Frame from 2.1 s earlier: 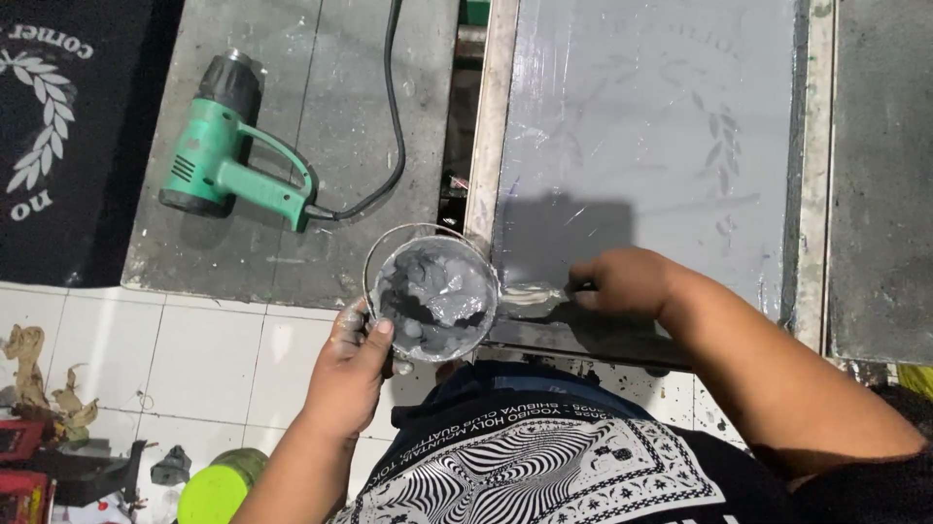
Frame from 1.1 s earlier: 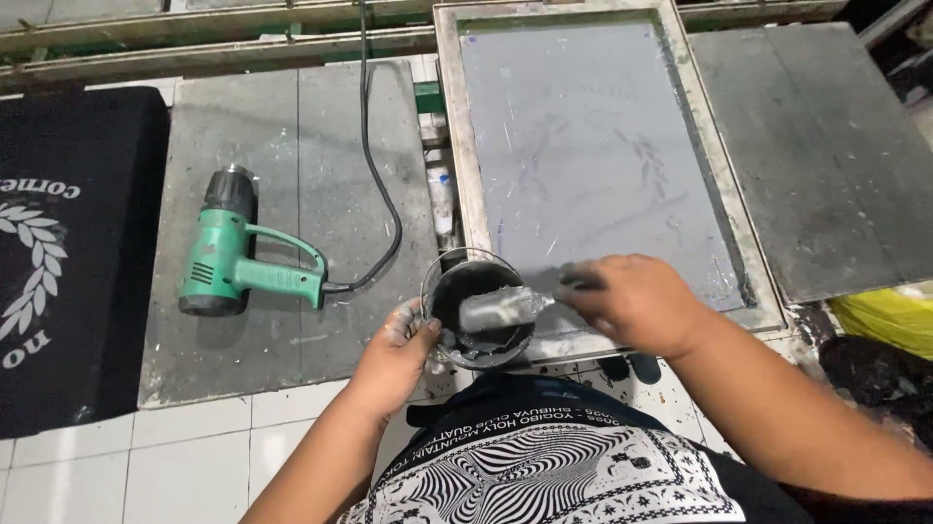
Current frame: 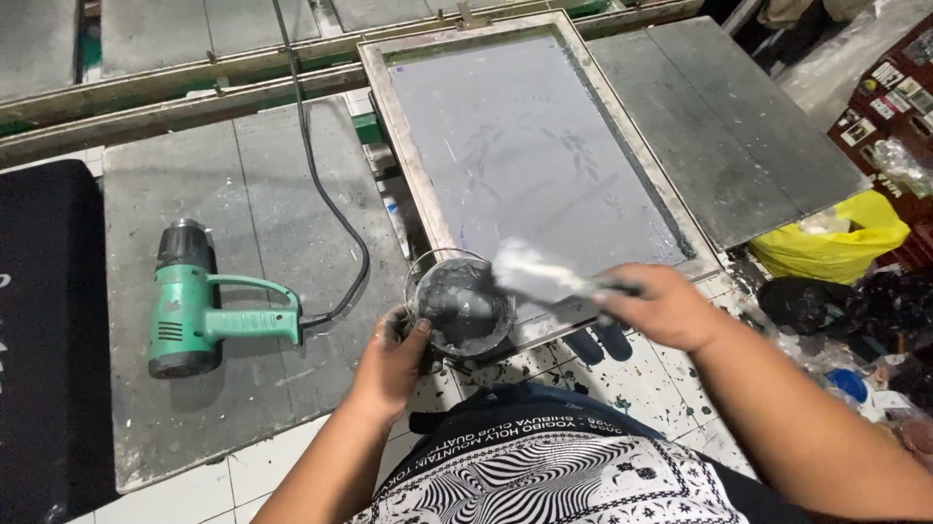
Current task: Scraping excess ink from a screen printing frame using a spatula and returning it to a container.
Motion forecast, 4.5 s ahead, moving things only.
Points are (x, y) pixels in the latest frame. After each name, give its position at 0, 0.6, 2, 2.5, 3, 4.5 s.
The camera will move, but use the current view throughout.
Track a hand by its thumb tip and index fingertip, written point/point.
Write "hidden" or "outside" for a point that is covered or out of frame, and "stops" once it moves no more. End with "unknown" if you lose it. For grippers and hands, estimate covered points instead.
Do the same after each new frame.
small bucket of gray ink with wire handle: (462, 307) (461, 304) (464, 300) (459, 299) (464, 295) (494, 321)
ink-covered metal spatula: (563, 281) (557, 315) (593, 241) (510, 279) (588, 278) (535, 218)
left hand: (426, 321)/(416, 312) (431, 320)/(415, 313) (428, 298)/(419, 290) (408, 286)/(402, 282) (419, 289)/(406, 286) (481, 357)/(474, 360)
right hand: (598, 305)/(586, 293) (585, 326)/(590, 328) (627, 261)/(623, 234) (545, 278)/(546, 274) (615, 288)/(617, 275) (566, 236)/(557, 229)

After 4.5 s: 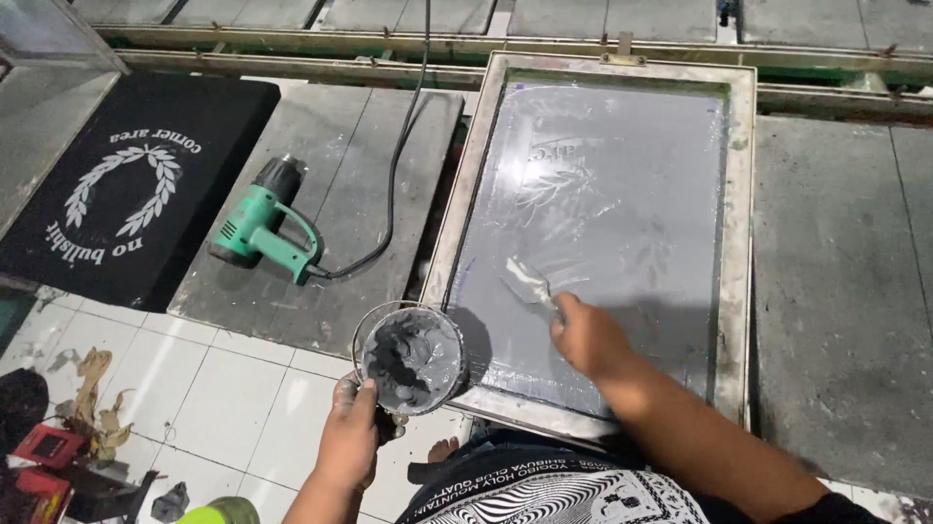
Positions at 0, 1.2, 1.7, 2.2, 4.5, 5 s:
small bucket of gray ink with wire handle: (413, 360) hidden hidden (427, 387) hidden hidden
ink-covered metal spatula: (539, 290) (553, 145) (534, 147) (519, 209) (522, 102) (524, 146)
right hand: (559, 325)/(559, 313) (569, 164)/(575, 153) (558, 160)/(558, 151) (546, 226)/(554, 221) (539, 107)/(536, 99) (542, 150)/(540, 142)

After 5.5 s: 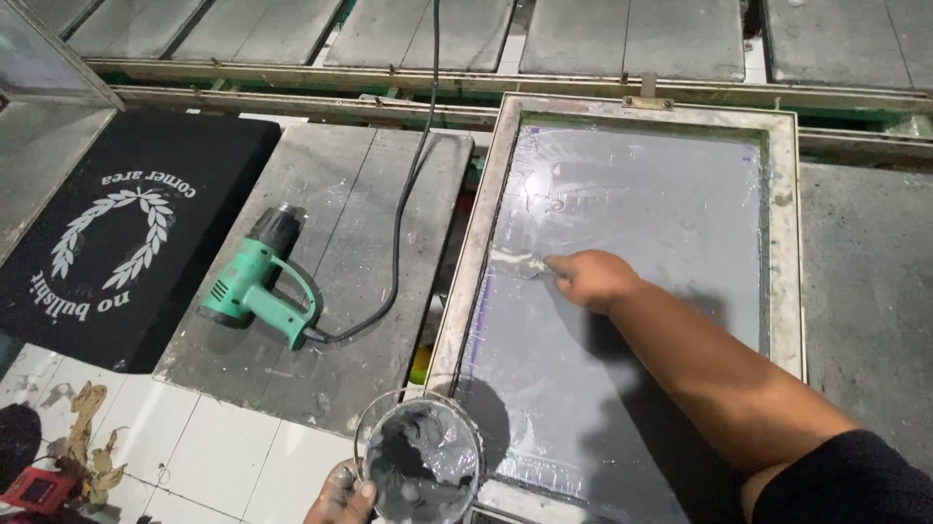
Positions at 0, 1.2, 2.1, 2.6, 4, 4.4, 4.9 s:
small bucket of gray ink with wire handle: (423, 460) (415, 449) (416, 444) (424, 448) (414, 441) (412, 440) (420, 434)
ink-covered metal spatula: (531, 263) (555, 412) (532, 470) (542, 441) (752, 488) (748, 518) outside
left hand: (367, 477)/(375, 460) (358, 442)/(372, 433) (367, 420)/(383, 406) (369, 432)/(382, 421) (358, 448)/(367, 442) (357, 445)/(375, 447) (366, 442)/(361, 424)
right hand: (561, 280)/(547, 257) (587, 428)/(568, 416) (574, 496)/(583, 508) (575, 477)/(565, 461) outside outside outside

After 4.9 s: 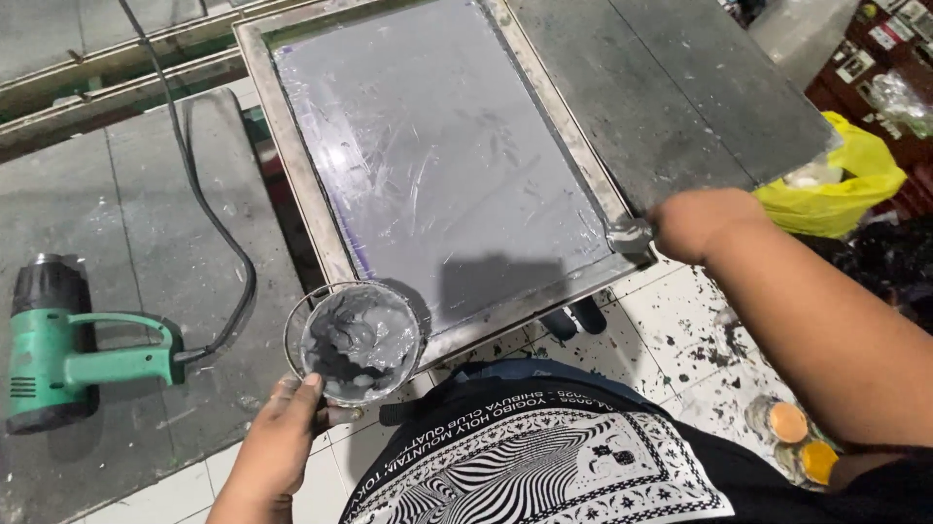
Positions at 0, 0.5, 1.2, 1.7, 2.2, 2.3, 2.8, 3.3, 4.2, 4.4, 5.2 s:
small bucket of gray ink with wire handle: (360, 344) (363, 345) (376, 352) (381, 353) (381, 343) (380, 344) (373, 331) (373, 331) (357, 339) (358, 339) (374, 342)
ink-covered metal spatula: (636, 231) (572, 150) outside outside (507, 25) (515, 29) (559, 40) (571, 91) (534, 55) (518, 56) (530, 90)
left hand: (315, 374)/(301, 381) (314, 376)/(335, 378) (328, 381)/(336, 376) (331, 379)/(317, 405) (332, 371)/(328, 384) (330, 371)/(315, 393) (330, 362)/(336, 363) (333, 363)/(321, 374) (315, 373)/(306, 388) (318, 373)/(338, 372) (336, 375)/(343, 368)
right hand: (682, 236)/(654, 238) (633, 154)/(604, 157) outside outside outside/(528, 2) outside/(529, 5) (576, 57)/(591, 50) (589, 110)/(589, 117) (568, 69)/(561, 61) (561, 57)/(544, 65) (565, 83)/(566, 104)

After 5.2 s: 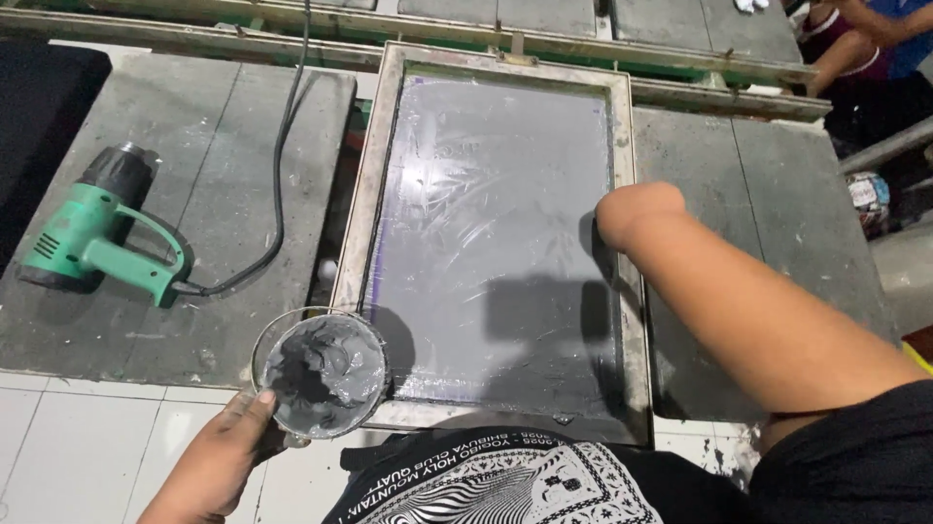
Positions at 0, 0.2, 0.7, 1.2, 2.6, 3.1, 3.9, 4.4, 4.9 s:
ink-covered metal spatula: (599, 218) (607, 245) (631, 333) (642, 401) (563, 390) (585, 355) (584, 300) (507, 325) (584, 270)
left hand: (267, 393)/(285, 383) (268, 392)/(257, 394) (271, 393)/(297, 398) (266, 385)/(289, 399) (266, 383)/(283, 394) (268, 382)/(292, 390) (271, 388)/(296, 374) stops
right hand: (635, 230)/(628, 249) (644, 251)/(639, 269) (673, 354)/(665, 364) (690, 420)/(660, 413) (583, 417)/(584, 406) (596, 389)/(596, 388) (599, 353)/(595, 339) (524, 361)/(528, 358) (598, 304)/(603, 303)

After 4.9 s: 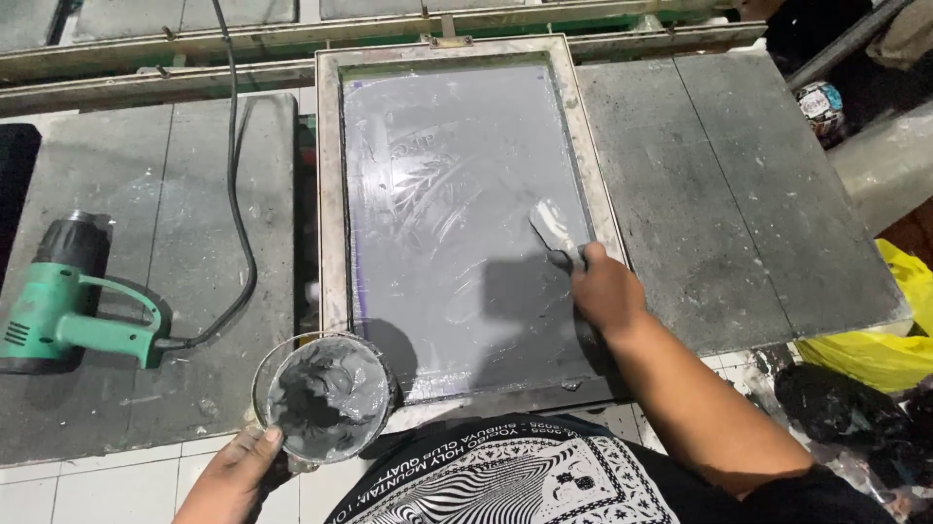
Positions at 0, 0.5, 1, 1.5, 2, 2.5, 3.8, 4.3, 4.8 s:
ink-covered metal spatula: (563, 240) (492, 267) (450, 338) (441, 343) (422, 364) (471, 366) (470, 360) (369, 378) (471, 394)
left hand: (274, 426)/(295, 411) (279, 429)/(296, 412) (280, 426)/(294, 416) (286, 421)/(306, 412) (292, 419)/(309, 413) (287, 420)/(303, 409) (284, 414)/(296, 410) (283, 420)/(302, 423) (290, 416)/(308, 411)
right hand: (582, 270)/(587, 268) (517, 300)/(520, 292) (486, 360)/(471, 342) (478, 352)/(472, 350) (463, 376)/(468, 374) (518, 381)/(504, 365) (501, 343)/(507, 349) (404, 393)/(417, 394) (501, 427)/(500, 414)

